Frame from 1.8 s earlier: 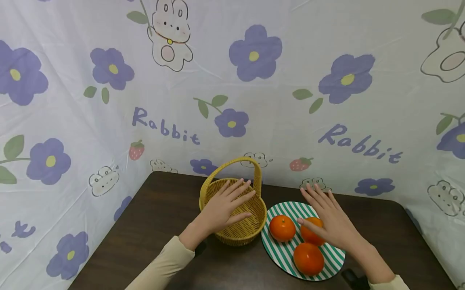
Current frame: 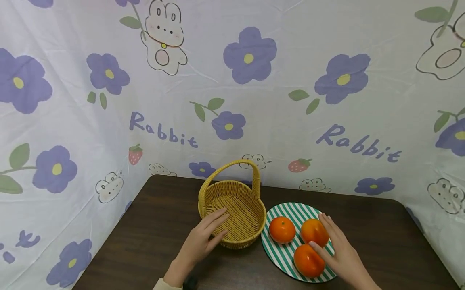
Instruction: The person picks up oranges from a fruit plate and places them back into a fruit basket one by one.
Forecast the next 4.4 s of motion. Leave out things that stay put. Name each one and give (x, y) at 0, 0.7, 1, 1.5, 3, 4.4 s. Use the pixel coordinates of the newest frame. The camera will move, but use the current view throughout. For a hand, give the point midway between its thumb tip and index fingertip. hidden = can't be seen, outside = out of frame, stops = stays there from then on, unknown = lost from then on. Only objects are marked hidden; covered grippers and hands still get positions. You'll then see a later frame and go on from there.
orange: (309, 261) (309, 261) (309, 261) (309, 261) (308, 260) (299, 246)
left hand: (232, 217) (223, 221) (216, 219) (209, 214) (211, 208) (212, 207)
right hand: (310, 219) (312, 227) (311, 232) (310, 237) (301, 245) (293, 233)

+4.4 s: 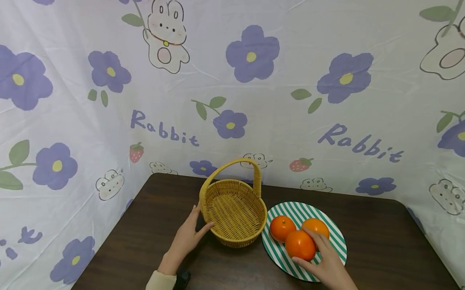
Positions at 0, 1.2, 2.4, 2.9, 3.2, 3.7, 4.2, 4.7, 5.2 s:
orange: (300, 246) (285, 226) (272, 215) (264, 212) (260, 210) (258, 209) (255, 208) (251, 208) (249, 208)
right hand: (294, 232) (281, 214) (268, 205) (262, 203) (259, 202) (256, 200) (253, 199) (250, 199) (247, 200)

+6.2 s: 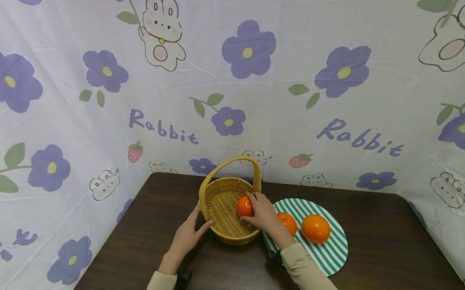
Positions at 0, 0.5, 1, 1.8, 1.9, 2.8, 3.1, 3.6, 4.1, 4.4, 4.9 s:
right hand: (245, 199) (244, 198) (248, 197) (262, 198) (264, 198) (273, 205) (274, 208) (276, 212) (276, 212) (275, 211) (274, 207)

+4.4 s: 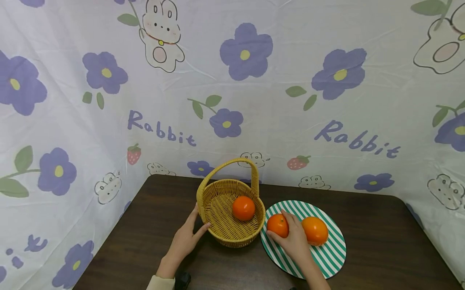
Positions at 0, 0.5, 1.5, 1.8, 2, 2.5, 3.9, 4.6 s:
orange: (278, 226) (276, 221) (264, 214) (258, 215) (254, 216) (247, 218) (235, 223) (230, 221)
right hand: (274, 213) (272, 208) (260, 202) (255, 204) (251, 204) (246, 206) (233, 213) (228, 211)

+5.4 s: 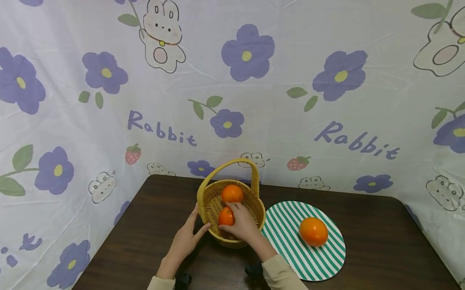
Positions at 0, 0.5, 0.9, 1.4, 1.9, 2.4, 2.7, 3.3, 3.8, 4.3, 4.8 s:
right hand: (227, 207) (224, 206) (224, 206) (230, 209) (234, 210) (238, 211) (240, 210) (244, 211) (251, 212) (256, 214) (262, 216)

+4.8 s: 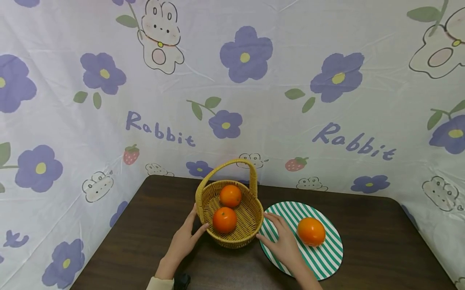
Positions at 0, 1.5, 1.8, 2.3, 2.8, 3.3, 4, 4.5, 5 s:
right hand: (261, 216) (280, 222) (285, 223) (294, 225) (302, 228) (307, 229) (312, 227) (310, 223) (308, 220)

